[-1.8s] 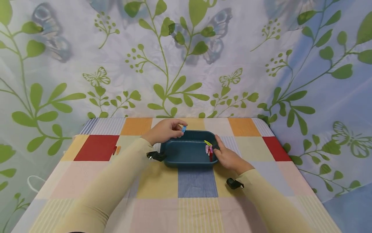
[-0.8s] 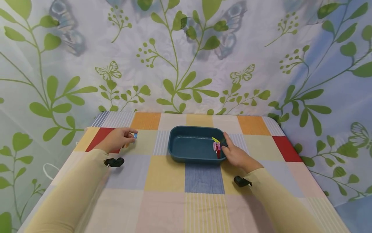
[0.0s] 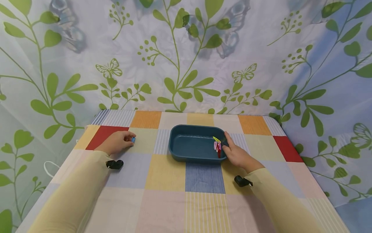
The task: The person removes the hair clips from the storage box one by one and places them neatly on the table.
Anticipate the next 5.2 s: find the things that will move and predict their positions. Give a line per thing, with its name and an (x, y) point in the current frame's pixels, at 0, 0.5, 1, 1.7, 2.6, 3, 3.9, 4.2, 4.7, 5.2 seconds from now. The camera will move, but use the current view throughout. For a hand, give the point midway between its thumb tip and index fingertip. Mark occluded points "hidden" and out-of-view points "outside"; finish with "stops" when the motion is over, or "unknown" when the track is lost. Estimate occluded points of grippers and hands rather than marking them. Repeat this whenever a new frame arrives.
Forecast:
left hand: (137, 142) (136, 141) (136, 143) (135, 143) (133, 135) (148, 125) (204, 129) (210, 131) (217, 135) (223, 138)

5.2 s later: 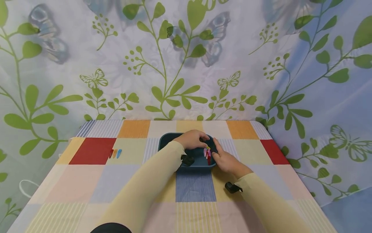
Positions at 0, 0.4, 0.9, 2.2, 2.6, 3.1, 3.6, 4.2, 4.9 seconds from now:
light pink hair clip: (205, 152) (205, 152) (205, 152) (205, 151) (205, 150) (206, 149) (206, 148) (207, 137) (181, 127)
left hand: (211, 144) (210, 147) (210, 151) (209, 153) (209, 152) (209, 151) (210, 149) (211, 138) (185, 128)

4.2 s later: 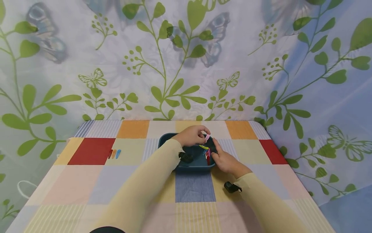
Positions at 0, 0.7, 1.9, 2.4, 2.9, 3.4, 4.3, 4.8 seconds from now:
light pink hair clip: (207, 137) (181, 127) (128, 149) (126, 150) (124, 151) stops
left hand: (211, 138) (185, 128) (131, 151) (129, 152) (128, 152) (128, 153) (127, 154) (130, 144)

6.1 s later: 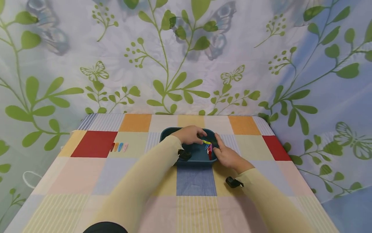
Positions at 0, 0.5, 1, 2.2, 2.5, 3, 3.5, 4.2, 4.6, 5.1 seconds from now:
yellow hair clip: (206, 142) (207, 143) (204, 147) (205, 148) (205, 148) (203, 144) (199, 137) (149, 132) (133, 143) (131, 146)
left hand: (208, 140) (211, 145) (208, 148) (207, 149) (207, 149) (207, 147) (206, 135) (152, 132) (136, 144) (134, 148)

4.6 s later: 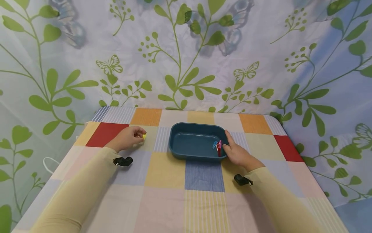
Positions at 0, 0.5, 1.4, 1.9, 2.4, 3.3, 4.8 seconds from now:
left hand: (147, 138) (145, 141) (146, 141) (145, 142) (144, 141) (144, 141) (219, 137)

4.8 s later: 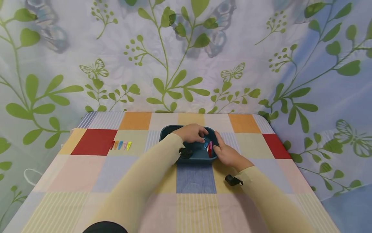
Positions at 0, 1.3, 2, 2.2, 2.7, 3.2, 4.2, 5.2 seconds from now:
blue hair clip: (206, 146) (206, 144) (207, 143) (207, 143) (208, 133) (185, 128) (142, 138) (135, 143)
left hand: (209, 138) (209, 147) (210, 144) (211, 144) (212, 135) (189, 129) (145, 138) (137, 145)

